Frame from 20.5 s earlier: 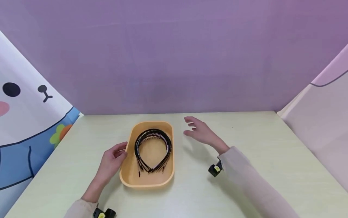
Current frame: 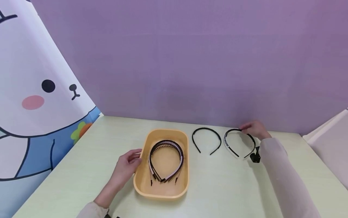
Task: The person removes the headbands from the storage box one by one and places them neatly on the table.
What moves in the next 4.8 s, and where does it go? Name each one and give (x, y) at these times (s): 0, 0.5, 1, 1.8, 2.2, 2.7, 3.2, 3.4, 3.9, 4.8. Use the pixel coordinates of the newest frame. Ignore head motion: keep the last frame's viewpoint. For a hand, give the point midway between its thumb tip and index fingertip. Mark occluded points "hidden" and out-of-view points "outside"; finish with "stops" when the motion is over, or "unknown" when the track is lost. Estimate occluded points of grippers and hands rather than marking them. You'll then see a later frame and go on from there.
right hand: (240, 131) (239, 134) (238, 134) (238, 134) (237, 132) (232, 133) (226, 136) (222, 137) (213, 140) (191, 143)

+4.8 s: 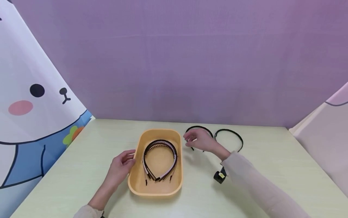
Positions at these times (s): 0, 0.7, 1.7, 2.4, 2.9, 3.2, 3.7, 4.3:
black toothed headband: (160, 159) (160, 159) (160, 159) (162, 158) (163, 156) (165, 152) (169, 148) (177, 146)
right hand: (184, 141) (173, 140) (163, 141) (165, 143) (167, 140) (168, 137) (172, 133) (180, 131)

